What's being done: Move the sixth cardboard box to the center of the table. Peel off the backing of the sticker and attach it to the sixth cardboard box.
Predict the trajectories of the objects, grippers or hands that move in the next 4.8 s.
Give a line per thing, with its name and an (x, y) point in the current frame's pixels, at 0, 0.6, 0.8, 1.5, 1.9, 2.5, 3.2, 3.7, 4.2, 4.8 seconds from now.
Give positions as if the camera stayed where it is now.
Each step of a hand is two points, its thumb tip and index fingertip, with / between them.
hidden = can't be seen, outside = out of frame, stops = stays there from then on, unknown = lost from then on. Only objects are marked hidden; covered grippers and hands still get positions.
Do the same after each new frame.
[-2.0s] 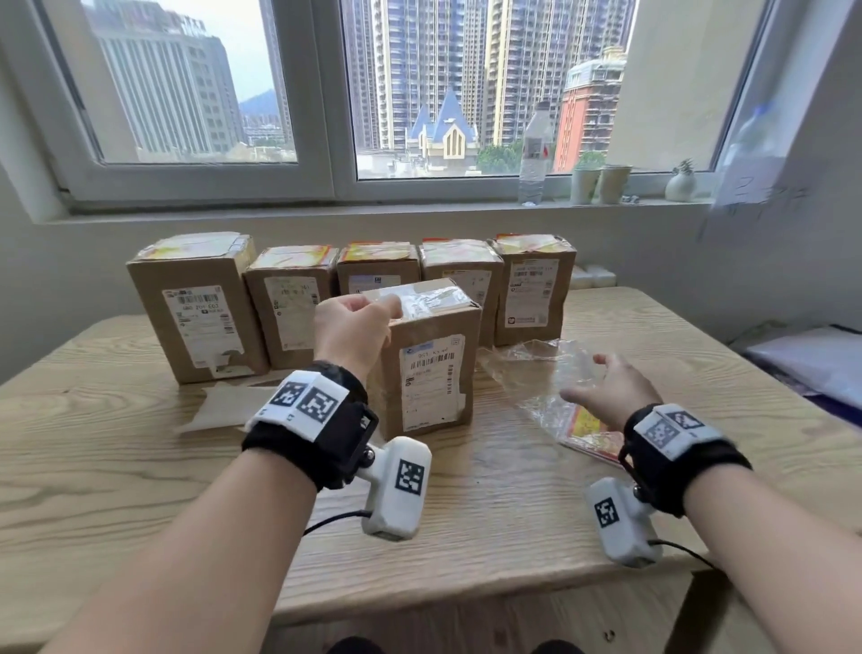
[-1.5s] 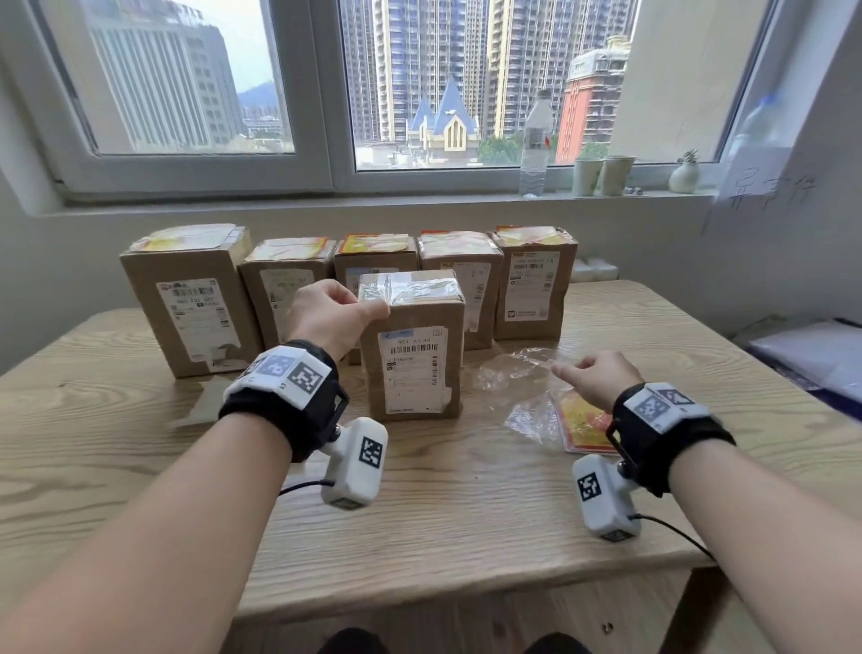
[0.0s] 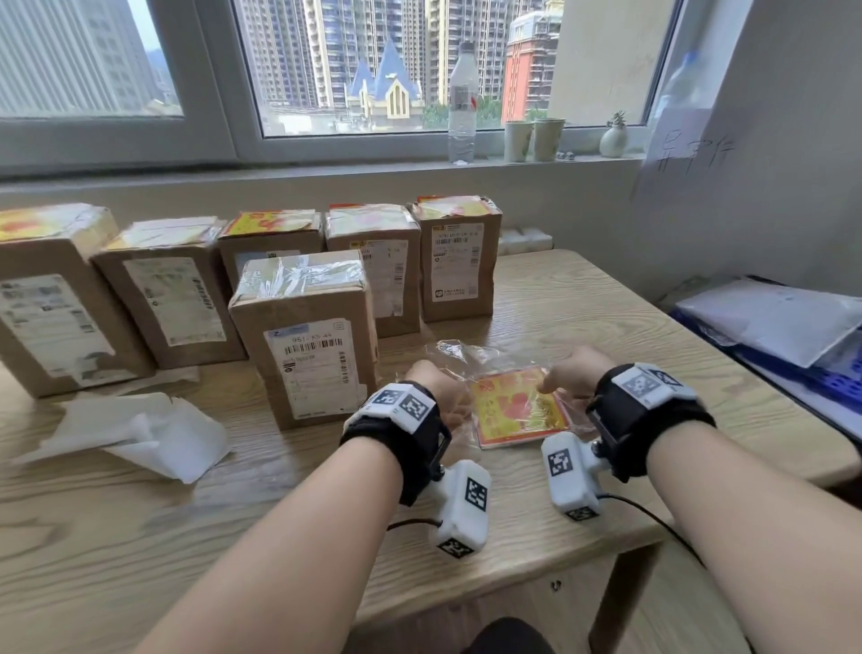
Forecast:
clear plastic bag of stickers: (506, 399) (511, 386) (516, 383) (552, 376) (509, 396) stops
red and yellow fragile sticker: (512, 405) (504, 384) (481, 382) (459, 339) (463, 292) (455, 280) (440, 291) (443, 292) (438, 291) (401, 333)
left hand: (468, 399)/(468, 394) (473, 387)/(466, 388) (455, 375)/(454, 371) (436, 287)/(442, 295) (429, 240)/(425, 250) (384, 296)/(388, 294) (360, 296)/(371, 297) (360, 294)/(376, 298) (358, 292)/(370, 296) (374, 279)/(388, 283)
right hand: (543, 393)/(555, 385) (538, 381)/(531, 369) (546, 379)/(541, 365) (593, 358)/(602, 366) (512, 245)/(500, 273) (484, 262)/(483, 260) (470, 274)/(468, 273) (472, 277)/(468, 276) (480, 276)/(466, 273) (439, 249)/(437, 252)

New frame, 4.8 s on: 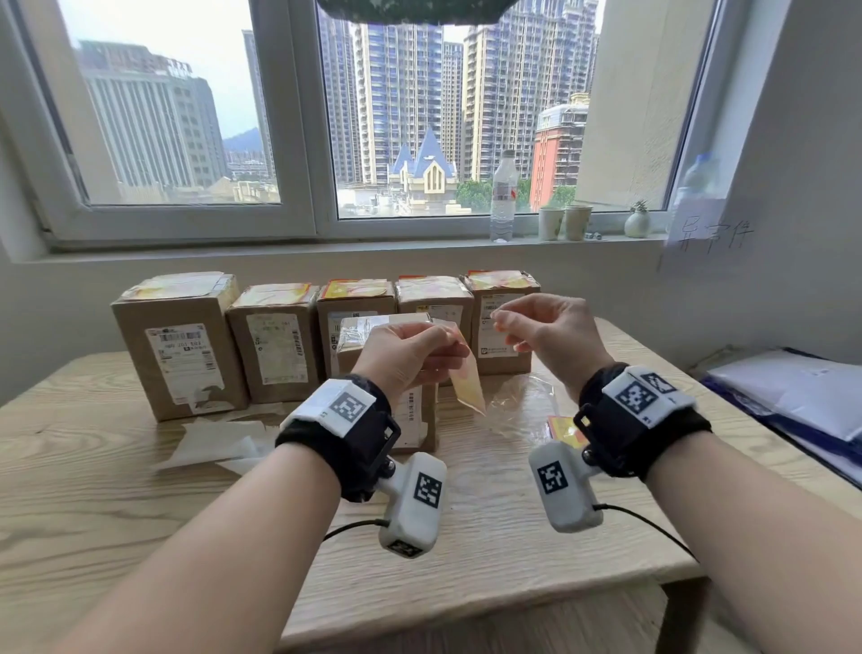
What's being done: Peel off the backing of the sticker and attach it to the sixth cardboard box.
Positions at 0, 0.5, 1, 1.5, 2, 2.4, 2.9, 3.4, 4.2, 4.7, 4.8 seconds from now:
red and yellow fragile sticker: (466, 378) (479, 388) (487, 324) (494, 300) (469, 302) (451, 294) (413, 323) (341, 271) (369, 291) (387, 320) (384, 323)
white sticker backing paper: hidden hidden (449, 325) (290, 341) (278, 415) hidden hidden hidden hidden hidden hidden
left hand: (450, 335)/(459, 339) (472, 339)/(478, 342) (419, 313)/(411, 314) (258, 343)/(256, 339) (268, 401)/(254, 384) (312, 297)/(311, 300) (391, 285)/(395, 302) (328, 301)/(339, 299) (354, 310)/(348, 309) (354, 315)/(354, 335) (355, 318)/(350, 336)
right hand: (499, 316)/(497, 317) (482, 332)/(481, 337) (520, 303)/(515, 315) (531, 274)/(520, 283) (505, 276)/(491, 283) (477, 258)/(469, 270) (402, 292)/(405, 296) (439, 337)/(451, 322) (455, 295)/(453, 297) (427, 325)/(429, 319) (423, 328)/(423, 321)

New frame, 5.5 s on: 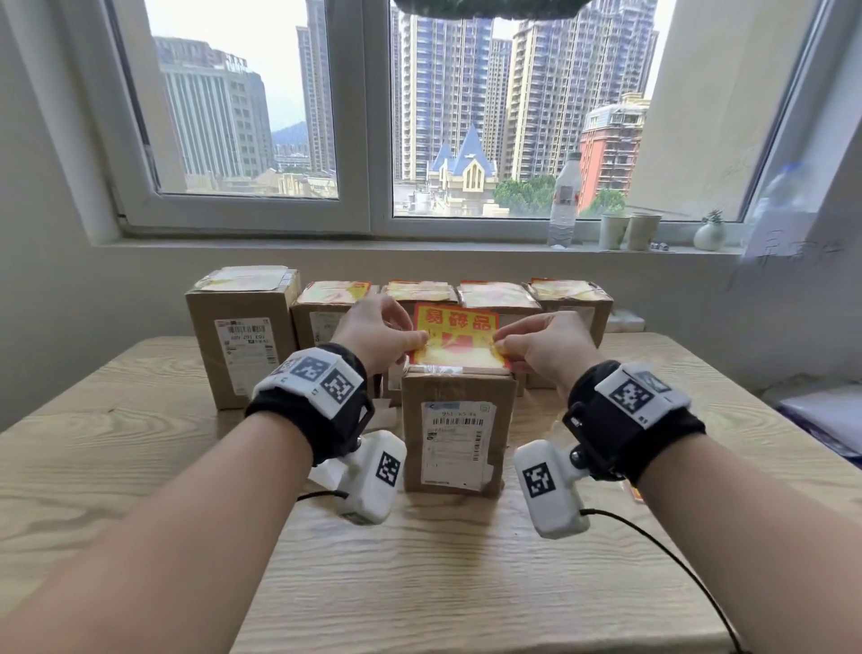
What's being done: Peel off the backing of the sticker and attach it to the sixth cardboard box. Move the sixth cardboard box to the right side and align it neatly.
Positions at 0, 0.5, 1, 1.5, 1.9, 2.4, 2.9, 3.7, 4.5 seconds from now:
taped cardboard box with shipping label: (457, 421) (457, 421) (457, 421) (457, 421) (457, 421) (457, 421) (458, 423) (369, 370) (49, 391)
red and yellow fragile sticker: (457, 337) (459, 351) (460, 353) (459, 355) (456, 358) (457, 356) (456, 356) (392, 275) (97, 341)
left hand: (430, 329)/(413, 324) (439, 346)/(428, 337) (440, 348)/(428, 341) (442, 346)/(421, 337) (412, 335)/(431, 333) (446, 375)/(433, 333) (434, 405)/(408, 337) (370, 348)/(359, 297) (99, 398)/(60, 336)
right hand: (497, 347)/(494, 343) (495, 347)/(492, 343) (493, 351)/(490, 348) (488, 346)/(487, 343) (489, 333)/(475, 333) (473, 377)/(478, 337) (482, 378)/(502, 342) (422, 331)/(431, 305) (154, 369)/(151, 369)

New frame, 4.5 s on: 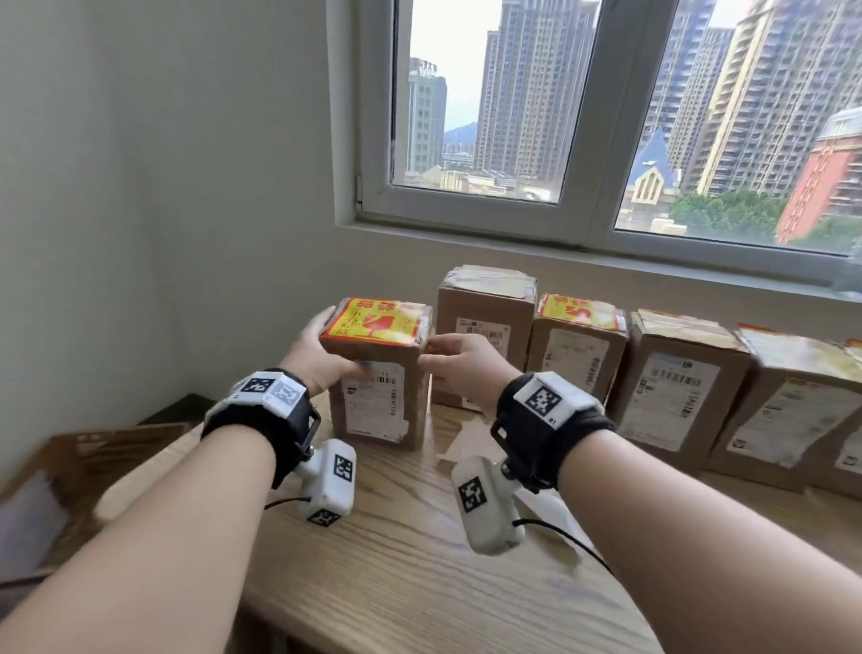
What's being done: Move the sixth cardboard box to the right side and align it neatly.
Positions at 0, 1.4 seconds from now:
taped cardboard box with shipping label: (379, 373) (380, 350)
red and yellow fragile sticker: (377, 321) (382, 299)
left hand: (369, 374)/(343, 308) (364, 339)/(364, 298)
right hand: (422, 360)/(415, 358) (417, 345)/(409, 337)

